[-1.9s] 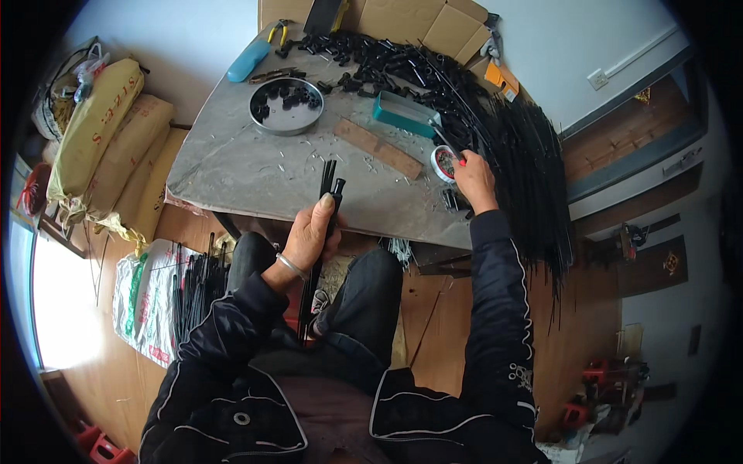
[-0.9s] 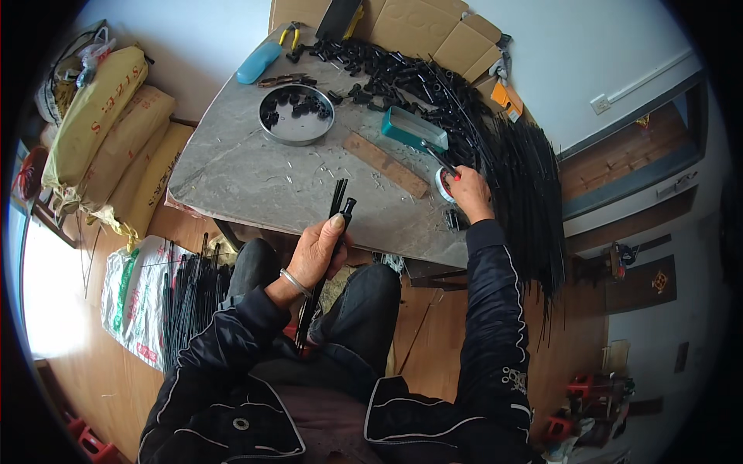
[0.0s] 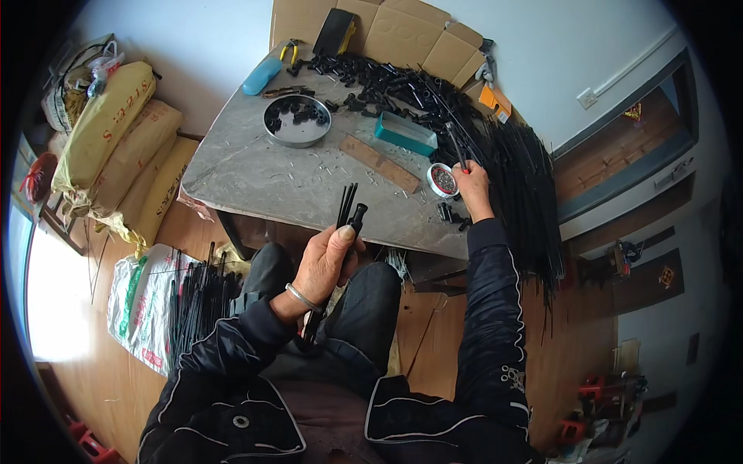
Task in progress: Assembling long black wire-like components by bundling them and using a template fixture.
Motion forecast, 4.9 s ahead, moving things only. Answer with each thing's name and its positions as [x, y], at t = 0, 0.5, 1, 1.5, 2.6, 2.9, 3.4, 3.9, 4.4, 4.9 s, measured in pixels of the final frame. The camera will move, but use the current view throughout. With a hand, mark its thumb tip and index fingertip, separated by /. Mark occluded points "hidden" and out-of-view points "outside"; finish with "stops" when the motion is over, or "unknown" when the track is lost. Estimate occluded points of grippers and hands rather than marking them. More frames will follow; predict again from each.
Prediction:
bundle of black umbrella ribs with plastic hubs: [332, 267] [311, 268] [305, 272] [304, 268] [319, 279] [320, 278] [314, 278] [319, 277] [318, 280] [319, 271]
red-handled pincers: [461, 155] [416, 209] [351, 245] [343, 251] [368, 325] [360, 327] [349, 334] [353, 336] [360, 340] [364, 333]
left hand: [347, 226]/[360, 251] [318, 228]/[338, 243] [299, 227]/[322, 238] [302, 230]/[325, 241] [326, 227]/[350, 269] [326, 224]/[351, 264] [318, 226]/[346, 264] [322, 224]/[348, 267] [327, 232]/[351, 275] [324, 221]/[348, 264]
right hand: [456, 167]/[458, 167] [403, 205]/[401, 214] [329, 249]/[322, 253] [330, 247]/[323, 252] [366, 336]/[356, 327] [362, 333]/[347, 319] [351, 337]/[335, 326] [356, 339]/[337, 330] [361, 341]/[343, 340] [360, 333]/[343, 330]

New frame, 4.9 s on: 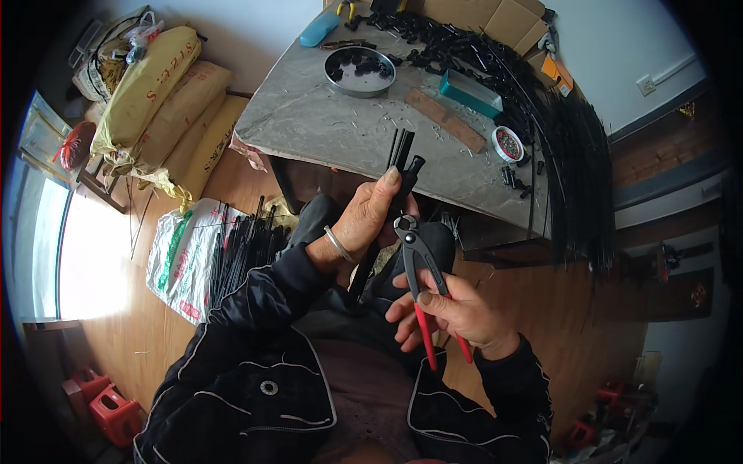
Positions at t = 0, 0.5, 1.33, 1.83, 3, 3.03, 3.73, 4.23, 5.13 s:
bundle of black umbrella ribs with plastic hubs: [381, 220] [389, 225] [375, 215] [329, 160] [383, 255] [384, 256] [380, 263] [387, 246] [382, 218]
red-handled pincers: [428, 288] [448, 287] [435, 193] [457, 164] stops
left hand: [391, 167]/[411, 216] [405, 173]/[424, 226] [399, 157]/[402, 173] [242, 41]/[271, 76] [413, 226]/[423, 214] [411, 229]/[422, 216] [419, 218]/[404, 235] [422, 177]/[419, 193] [403, 161]/[414, 169]
right hand: [420, 289]/[400, 285] [440, 296]/[425, 292] [432, 210]/[450, 200] [444, 170]/[461, 162] [385, 234]/[393, 223] [391, 231]/[396, 222] [399, 238]/[402, 241] [396, 215]/[395, 209] [391, 200]/[385, 201]

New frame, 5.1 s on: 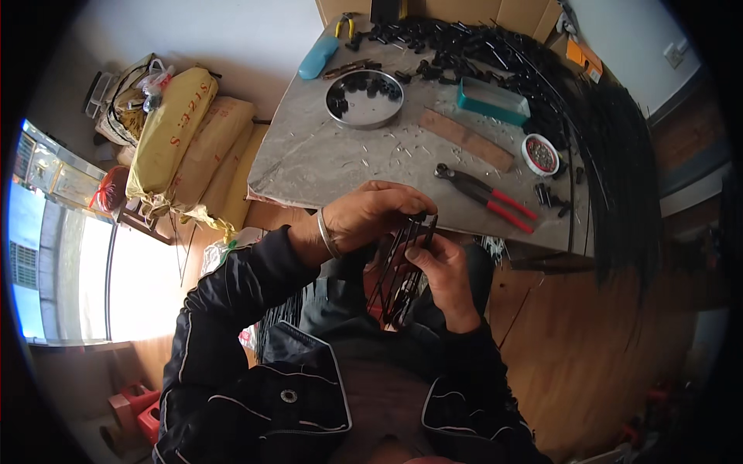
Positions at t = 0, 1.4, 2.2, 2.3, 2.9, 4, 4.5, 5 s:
bundle of black umbrella ribs with plastic hubs: [401, 269] [403, 291] [406, 291] [406, 291] [399, 286] [394, 284] [390, 311] [375, 295]
left hand: [416, 209]/[431, 213] [415, 219]/[425, 220] [427, 238]/[433, 226] [428, 243]/[435, 228] [421, 249]/[429, 228] [428, 262]/[422, 236] [415, 289]/[415, 262] [391, 258]/[402, 264]
right hand: [410, 248]/[405, 246] [413, 263]/[407, 260] [416, 258]/[410, 259] [416, 258]/[410, 257] [415, 259]/[413, 262] [425, 258]/[426, 256] [407, 278]/[403, 280] [415, 267]/[430, 246]

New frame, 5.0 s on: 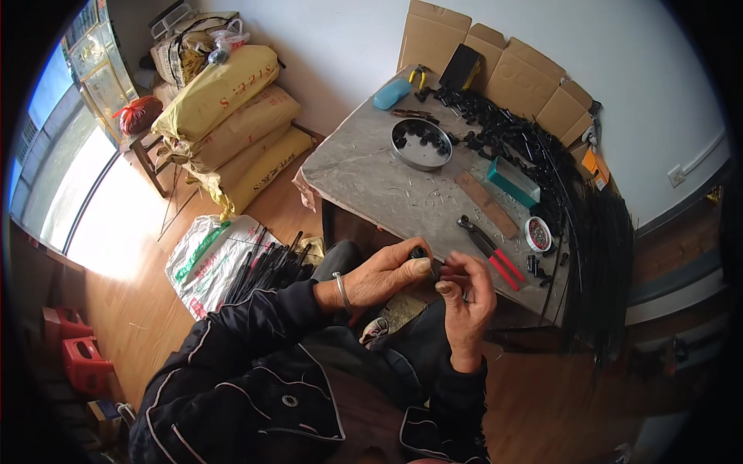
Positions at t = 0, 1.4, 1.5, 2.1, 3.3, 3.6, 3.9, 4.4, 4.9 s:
bundle of black umbrella ribs with plastic hubs: [401, 290] [380, 290] [384, 293] [384, 287] [378, 290] [375, 298] [372, 296] [372, 296] [361, 286]
red-handled pincers: [491, 252] [489, 262] [457, 289] [435, 308] [435, 304] [427, 322] [426, 316] [426, 326] [417, 306]
left hand: [429, 260]/[427, 273] [409, 231]/[420, 265] [411, 233]/[422, 261] [411, 228]/[420, 254] [395, 234]/[411, 265] [394, 236]/[411, 268] [393, 232]/[409, 267] [395, 234]/[409, 269] [372, 218]/[399, 255]
right hand: [442, 274]/[453, 264] [478, 277]/[493, 274] [468, 290]/[486, 286] [430, 329]/[437, 320] [433, 325]/[437, 305] [419, 356]/[422, 344] [419, 328]/[412, 325] [417, 329]/[407, 338] [406, 310]/[412, 316]

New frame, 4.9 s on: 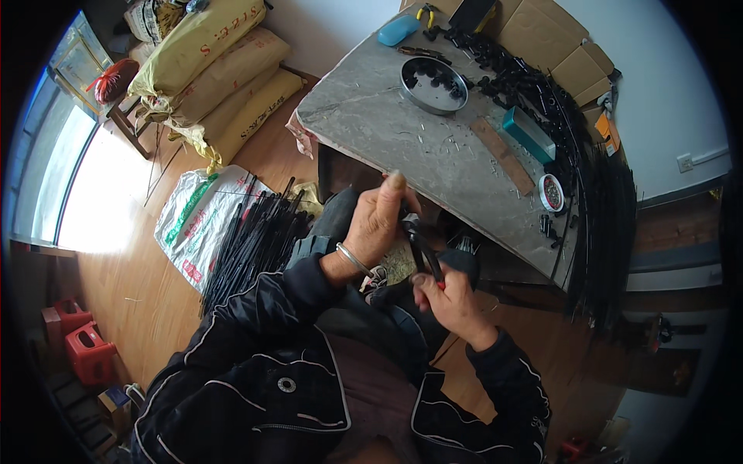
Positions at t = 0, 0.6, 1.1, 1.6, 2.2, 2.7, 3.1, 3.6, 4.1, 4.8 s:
bundle of black umbrella ribs with plastic hubs: [374, 248] [341, 211] [340, 215] [380, 249] [384, 262] [383, 264] [383, 264] [382, 266] [374, 262] [361, 242]
red-handled pincers: [432, 267] [429, 172] [419, 207] [450, 213] [447, 227] [444, 231] [441, 234] [442, 237] [418, 248] [433, 250]
left hand: [389, 170]/[415, 211] [324, 150]/[361, 178] [322, 152]/[357, 179] [394, 185]/[411, 193] [405, 200]/[417, 207] [405, 201]/[417, 207] [402, 203]/[417, 210] [403, 206]/[417, 209] [390, 193]/[413, 215] [374, 170]/[397, 216]
right hand: [420, 271]/[426, 278] [439, 180]/[433, 153] [427, 199]/[426, 189] [420, 204]/[414, 206] [426, 213]/[413, 216] [423, 218]/[411, 222] [424, 218]/[411, 221] [423, 220]/[412, 223] [398, 234]/[398, 233] [416, 254]/[411, 232]

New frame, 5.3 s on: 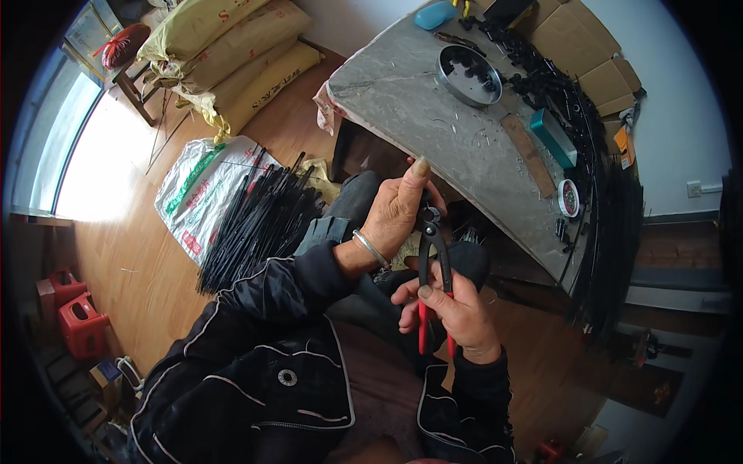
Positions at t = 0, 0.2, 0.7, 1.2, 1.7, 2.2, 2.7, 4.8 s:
bundle of black umbrella ribs with plastic hubs: [395, 234] [394, 236] [395, 243] [397, 250] [397, 250] [400, 257] [408, 260] hidden
red-handled pincers: [435, 281] [435, 283] [439, 293] [445, 299] [443, 297] [446, 283] [462, 295] [488, 232]
left hand: [421, 158]/[439, 212] [420, 162]/[438, 214] [424, 171]/[439, 222] [433, 183]/[440, 231] [428, 182]/[440, 228] [438, 189]/[438, 236] [450, 191]/[448, 239] [267, 190]/[258, 191]
right hand: [422, 285]/[408, 267] [424, 288]/[407, 269] [430, 297]/[407, 280] [439, 305]/[414, 287] [440, 305]/[417, 283] [445, 289]/[445, 280] [462, 310]/[452, 299] [615, 233]/[618, 236]

